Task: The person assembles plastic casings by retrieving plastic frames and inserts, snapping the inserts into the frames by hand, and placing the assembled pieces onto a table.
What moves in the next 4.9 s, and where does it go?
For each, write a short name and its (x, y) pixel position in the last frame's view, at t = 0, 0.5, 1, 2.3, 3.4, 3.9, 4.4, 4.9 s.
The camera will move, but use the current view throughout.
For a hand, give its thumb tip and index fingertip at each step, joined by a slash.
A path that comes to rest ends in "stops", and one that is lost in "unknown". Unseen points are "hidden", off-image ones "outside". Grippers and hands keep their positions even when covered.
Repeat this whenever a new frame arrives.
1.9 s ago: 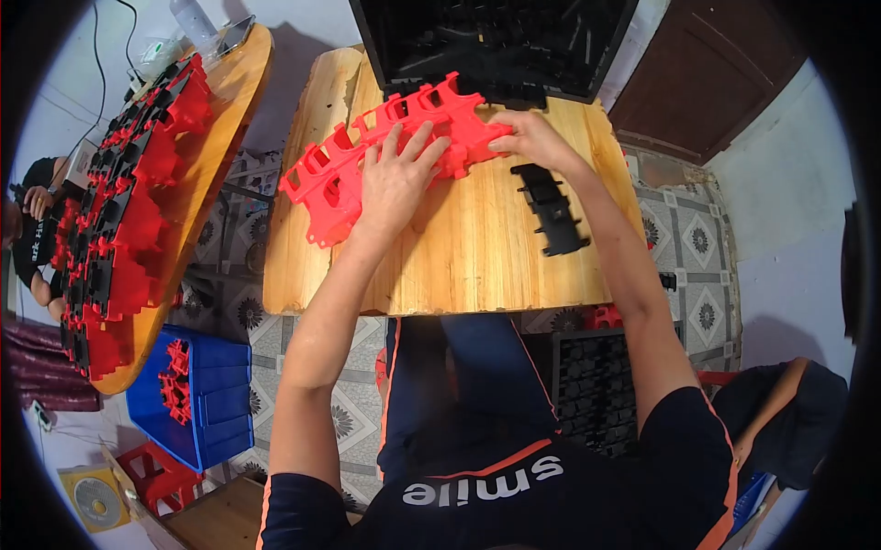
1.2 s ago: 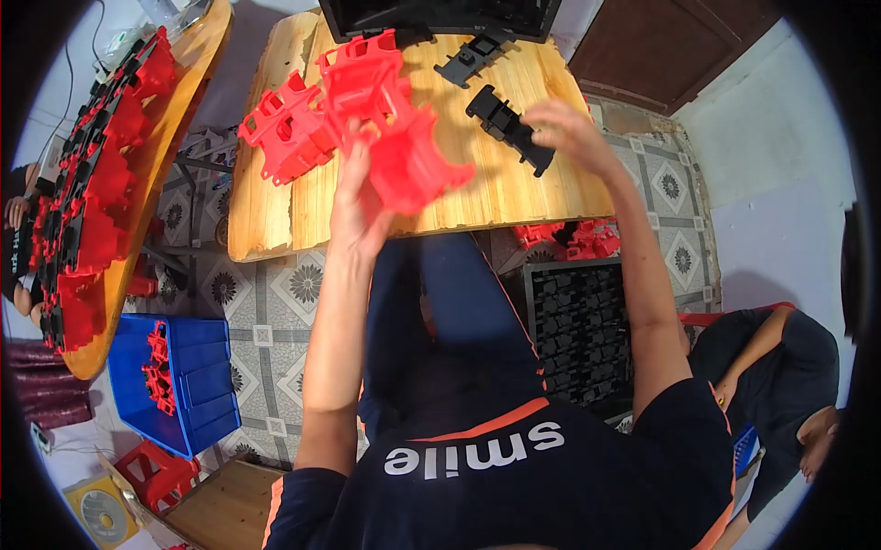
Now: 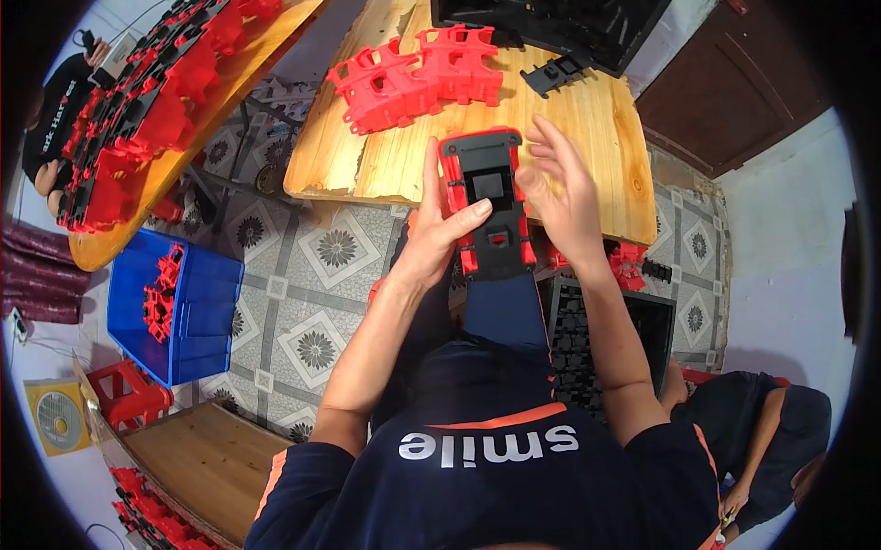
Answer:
red plastic frame: (485, 203) (441, 187) (260, 243) hidden hidden hidden hidden hidden
black plastic insert: (490, 203) (448, 182) (291, 212) hidden hidden hidden hidden hidden
red plastic frame: (461, 66) (461, 66) (461, 66) (461, 66) (464, 63) (467, 116) (457, 152) (447, 165)
black plastic insert: (556, 73) (556, 73) (556, 73) (556, 73) (556, 73) (556, 73) (557, 84) (474, 146)
left hand: (487, 200)/(438, 145) (387, 148)/(384, 136) (322, 289)/(225, 260) (50, 205)/(60, 204) (450, 86)/(458, 61) (480, 125)/(425, 98) (437, 140)/(439, 130) (447, 154)/(440, 125)
right hand: (504, 179)/(515, 143) (482, 244)/(483, 158) (369, 247)/(313, 173) (387, 271)/(387, 259) (483, 85)/(484, 79) (527, 169)/(531, 146) (558, 94)/(562, 82) (495, 184)/(490, 150)

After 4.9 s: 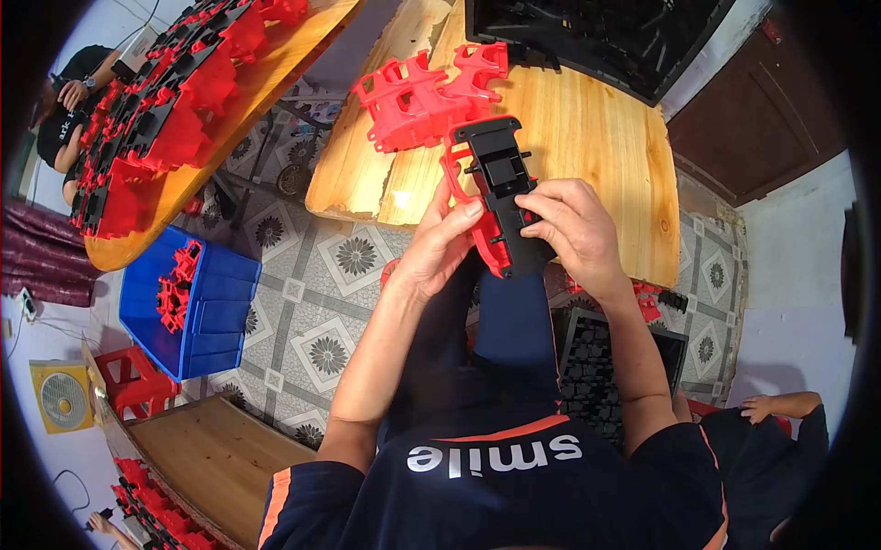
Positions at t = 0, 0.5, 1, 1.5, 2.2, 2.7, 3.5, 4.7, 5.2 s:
red plastic frame: (476, 199) (483, 210) (403, 271) (275, 346) (198, 385) (67, 243) hidden hidden hidden
black plastic insert: (507, 190) (503, 232) (422, 294) (275, 350) (192, 394) (54, 243) hidden hidden hidden
red plastic frame: (475, 77) (475, 77) (475, 77) (475, 77) (475, 77) (475, 77) (475, 77) (506, 91) (500, 180)
left hand: (479, 201)/(472, 161) (503, 228)/(437, 181) (392, 292)/(343, 237) (239, 432)/(207, 368) (222, 414)/(184, 406) (53, 239)/(58, 243) (68, 297)/(64, 307) (441, 113)/(433, 77) (512, 185)/(468, 148)
right hand: (526, 235)/(525, 201) (507, 170)/(495, 148) (400, 281)/(385, 243) (326, 399)/(293, 318) (281, 395)/(255, 297) (391, 326)/(387, 311) (429, 308)/(427, 289) (513, 123)/(514, 106) (540, 56)/(546, 33)

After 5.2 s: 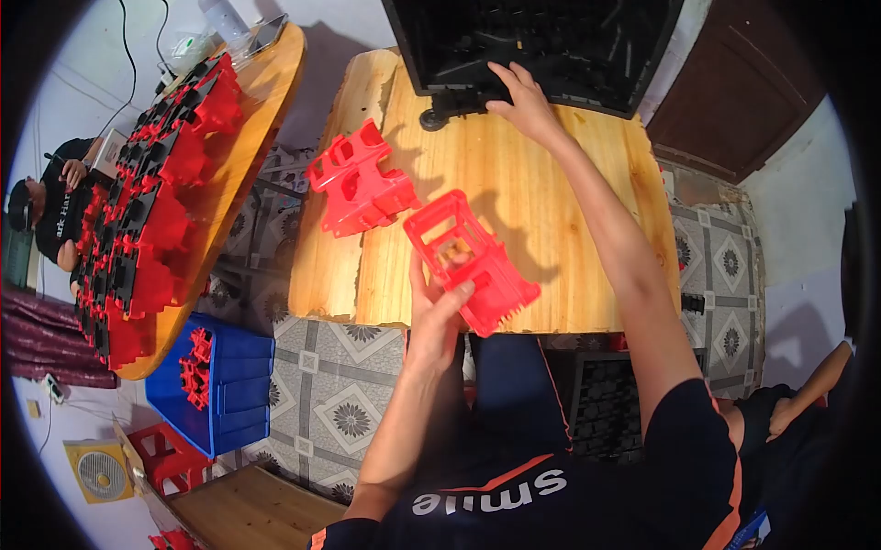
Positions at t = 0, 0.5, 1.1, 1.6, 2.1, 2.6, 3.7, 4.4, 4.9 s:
red plastic frame: (469, 261) (455, 326) (433, 321) (434, 323) (433, 342) (374, 364) hidden hidden hidden
black plastic insert: (468, 102) (518, 193) (497, 231) (449, 330) (437, 346) (363, 383) hidden hidden hidden
left hand: (471, 283)/(425, 240) (455, 358)/(409, 303) (391, 360)/(382, 307) (421, 353)/(374, 301) (423, 362)/(371, 302) (313, 382)/(288, 340) unknown
right hand: (490, 103)/(491, 74) (543, 190)/(534, 201) (511, 221)/(500, 205) (470, 357)/(491, 344) (446, 363)/(470, 329) (362, 397)/(342, 308) (292, 457)/(276, 437) (383, 463)/(372, 451) (650, 373)/(656, 351)

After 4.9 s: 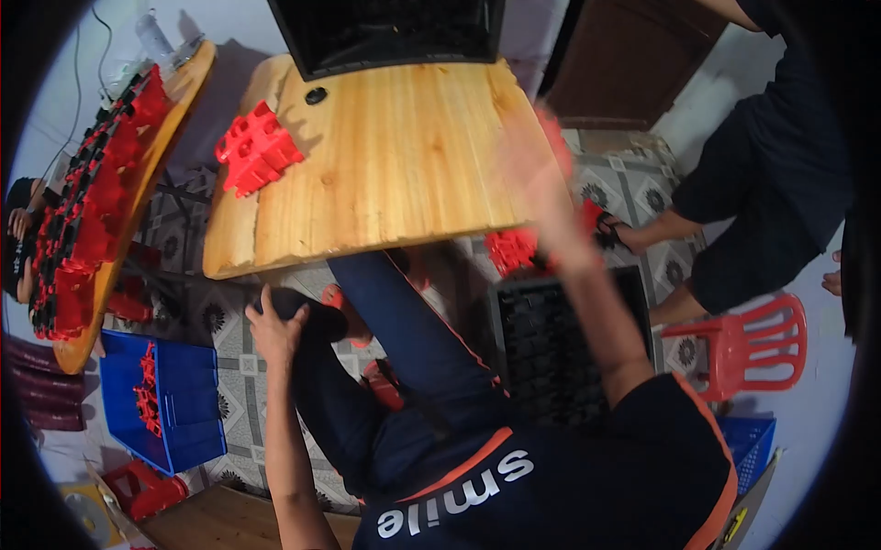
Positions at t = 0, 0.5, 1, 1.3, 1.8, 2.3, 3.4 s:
black plastic insert: hidden (555, 247) (550, 234) (565, 251) (600, 294) hidden hidden
left hand: (305, 312)/(265, 285) (382, 284)/(385, 272) (461, 197)/(453, 168) (460, 194)/(451, 166) (463, 199)/(453, 171) (466, 198)/(454, 171) (513, 232)/(496, 229)
right hand: (509, 212)/(504, 186) (600, 219)/(606, 207) (552, 237)/(567, 225) (553, 235)/(560, 237) (633, 282)/(630, 287) (533, 235)/(554, 209) (502, 139)/(511, 116)

